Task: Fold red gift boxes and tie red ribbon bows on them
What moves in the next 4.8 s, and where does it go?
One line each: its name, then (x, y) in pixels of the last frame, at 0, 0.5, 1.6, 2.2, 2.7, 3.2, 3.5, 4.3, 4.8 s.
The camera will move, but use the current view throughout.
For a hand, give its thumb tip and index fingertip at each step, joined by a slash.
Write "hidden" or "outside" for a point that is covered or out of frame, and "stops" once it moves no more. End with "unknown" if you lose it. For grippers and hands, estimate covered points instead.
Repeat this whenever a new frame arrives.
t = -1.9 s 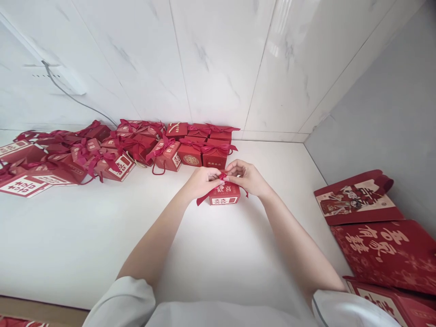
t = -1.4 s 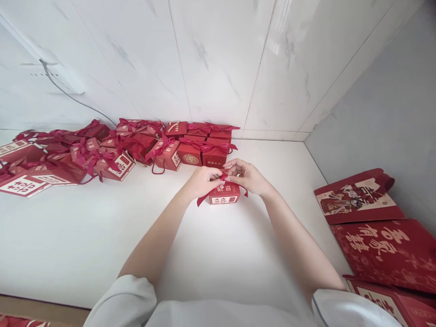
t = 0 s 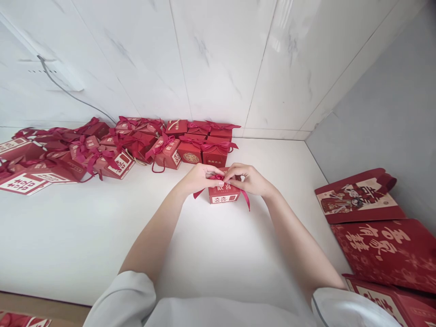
left hand: (225, 185)/(227, 176) (222, 183)/(228, 177) (219, 175)/(225, 173) (216, 174)/(217, 178) (218, 178)/(215, 182) (210, 180)/(209, 183) (216, 179)/(215, 180) (217, 175)/(219, 175) (217, 177)/(222, 168)
right hand: (229, 181)/(224, 183) (230, 182)/(224, 183) (226, 178)/(224, 176) (226, 179)/(225, 178) (231, 177)/(230, 178) (239, 176)/(241, 178) (242, 174)/(239, 170) (239, 190)/(238, 192) (219, 191)/(213, 190)

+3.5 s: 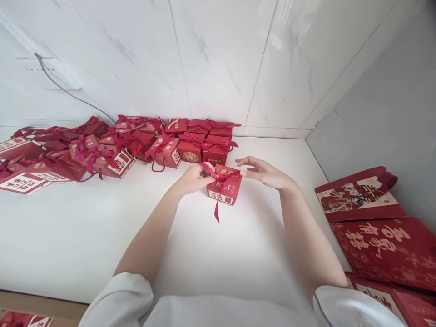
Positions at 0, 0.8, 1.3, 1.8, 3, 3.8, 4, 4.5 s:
red hexagonal gift box with ribbon bow and white label: (224, 185) (224, 185) (219, 188) (215, 186) (219, 189) stops
left hand: (216, 178)/(215, 179) (216, 173)/(219, 174) (217, 176)/(222, 166) (213, 171)/(214, 171) (220, 184)/(218, 182) (210, 179)/(210, 180) stops
right hand: (242, 172)/(239, 169) (239, 189)/(238, 191) (219, 190)/(213, 189) (225, 195)/(222, 198) (225, 176)/(226, 181) (226, 174)/(226, 181) (227, 173)/(227, 181) (224, 176)/(225, 182)

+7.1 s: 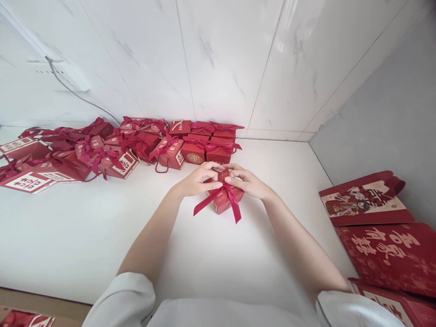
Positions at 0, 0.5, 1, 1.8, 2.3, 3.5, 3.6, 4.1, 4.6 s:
red hexagonal gift box with ribbon bow and white label: (225, 193) (225, 192) (224, 183) (228, 183) (227, 185) (231, 190) (231, 190) (237, 188) (233, 190)
left hand: (222, 184)/(214, 189) (221, 178)/(210, 187) (218, 172)/(213, 181) (219, 172)/(220, 180) (217, 175)/(215, 181) (220, 167)/(225, 168) (218, 165)/(224, 166) (231, 175)/(230, 174) (233, 185)/(231, 183)
right hand: (228, 178)/(233, 187) (230, 178)/(233, 188) (235, 173)/(233, 183) (242, 169)/(233, 176) (243, 172)/(233, 179) (243, 155)/(239, 158) (247, 156)/(245, 153) (210, 196)/(209, 199) (239, 208)/(233, 208)

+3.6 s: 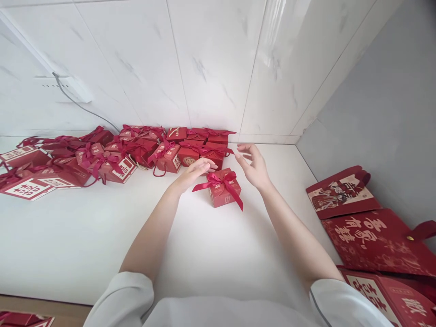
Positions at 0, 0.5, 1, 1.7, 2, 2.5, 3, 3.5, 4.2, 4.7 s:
red hexagonal gift box with ribbon bow and white label: (223, 188) (229, 186) (225, 189) (225, 189) (225, 188) (224, 188) (225, 190) (224, 192) (223, 190) (219, 166)
left hand: (211, 165)/(216, 167) (222, 174)/(223, 174) (225, 183)/(223, 183) (223, 176)/(223, 178) (223, 182)/(223, 183) (223, 183)/(222, 184) (216, 183)/(219, 167) (212, 184)/(211, 182) (205, 197)/(210, 176) (199, 163)/(206, 158)
right hand: (236, 157)/(234, 154) (205, 195)/(204, 197) (231, 204)/(226, 204) (240, 203)/(235, 203) (239, 185)/(241, 181) (237, 202)/(235, 212) (244, 177)/(239, 180) (233, 175)/(238, 183) (242, 202)/(231, 167) (228, 184)/(242, 142)

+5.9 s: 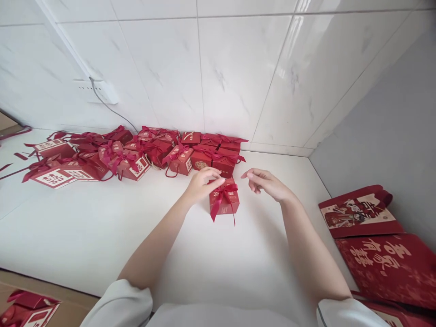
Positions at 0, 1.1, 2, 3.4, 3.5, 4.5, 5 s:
red hexagonal gift box with ribbon bow and white label: (223, 198) (224, 199) (223, 200) (212, 178) (213, 179) (215, 179) (182, 177)
left hand: (223, 179)/(221, 180) (226, 197)/(224, 195) (211, 188)/(213, 187) (183, 184)/(204, 179) (185, 184)/(207, 179) (186, 182)/(209, 179) unknown
right hand: (248, 176)/(241, 179) (229, 181)/(235, 187) (236, 189)/(231, 188) (216, 193)/(233, 178) (217, 193)/(232, 179) (220, 190)/(241, 173) (192, 194)/(207, 168)

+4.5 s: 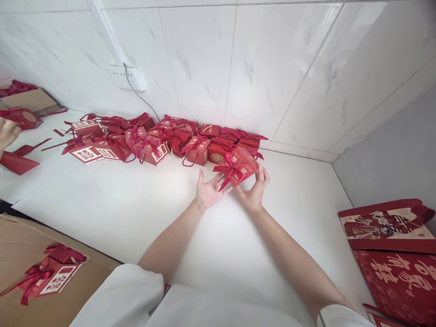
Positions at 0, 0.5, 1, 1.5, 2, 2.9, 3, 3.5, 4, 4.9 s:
red hexagonal gift box with ribbon bow and white label: (238, 167) (209, 159) (131, 178) (121, 179) (122, 175) outside outside hidden hidden hidden
red square gift box with bow and rope handle: (249, 152) (249, 152) (249, 152) (249, 152) (249, 152) (249, 152) (236, 160) (240, 195) (240, 195) (253, 159)
right hand: (236, 182)/(261, 166) (209, 181)/(229, 157) (138, 191)/(135, 166) (122, 190)/(109, 171) (124, 191)/(104, 184) (206, 156)/(209, 140) (230, 153)/(243, 137) (261, 154)/(259, 154) (259, 186)/(257, 185) (253, 170)/(254, 158)

